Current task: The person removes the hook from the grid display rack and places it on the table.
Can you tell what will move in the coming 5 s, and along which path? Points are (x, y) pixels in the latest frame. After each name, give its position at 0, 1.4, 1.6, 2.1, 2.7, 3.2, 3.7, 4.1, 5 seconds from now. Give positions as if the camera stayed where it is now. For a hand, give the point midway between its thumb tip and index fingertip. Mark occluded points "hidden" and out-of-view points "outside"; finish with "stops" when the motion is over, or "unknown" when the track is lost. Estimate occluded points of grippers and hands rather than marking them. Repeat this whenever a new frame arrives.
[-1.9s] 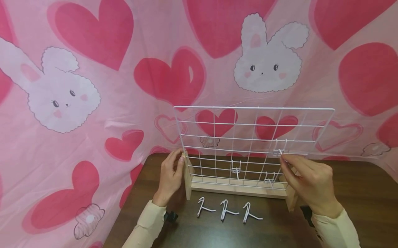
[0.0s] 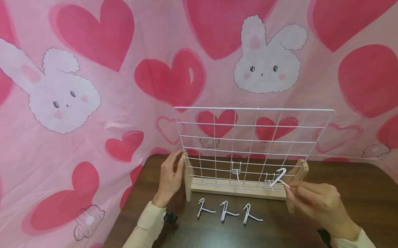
white wire hook: (279, 178) (270, 214) (270, 215) (271, 213) (272, 216) (272, 216) (272, 216) (271, 217) (271, 221)
right hand: (292, 198) (284, 224) (283, 224) (281, 222) (284, 223) (281, 223) (279, 223) (270, 219) (252, 196)

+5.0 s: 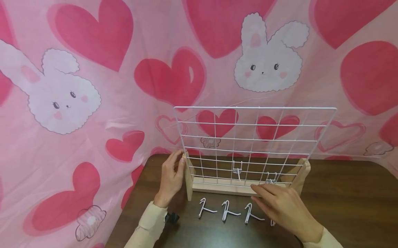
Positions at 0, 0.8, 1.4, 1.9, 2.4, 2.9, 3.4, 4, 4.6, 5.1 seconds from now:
white wire hook: (238, 170) (238, 170) (238, 171) (238, 170) (239, 167) (233, 173) (218, 190) (203, 215) (200, 229) (201, 232)
right hand: (254, 195) (238, 180) (241, 180) (241, 179) (246, 179) (240, 186) (225, 202) (212, 226) (207, 238) (208, 239)

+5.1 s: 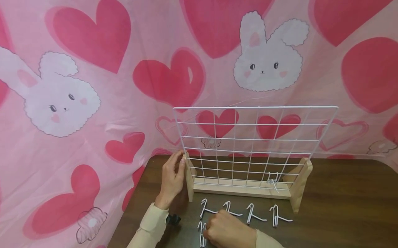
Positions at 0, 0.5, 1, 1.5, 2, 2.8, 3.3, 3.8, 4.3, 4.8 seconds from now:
right hand: (210, 241) (213, 243) (213, 243) (214, 241) (221, 223) (245, 205) (265, 194) (273, 191) (276, 191) (280, 194)

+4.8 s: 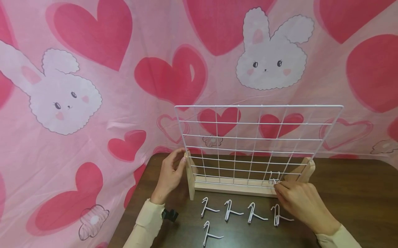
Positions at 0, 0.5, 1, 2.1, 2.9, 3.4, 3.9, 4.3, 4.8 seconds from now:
white wire hook: (274, 180) (274, 180) (275, 177) (264, 189) (246, 212) (241, 227) (238, 233) (237, 233) (240, 234)
right hand: (282, 194) (284, 194) (282, 190) (273, 203) (256, 226) (250, 239) (249, 244) (251, 244) (255, 244)

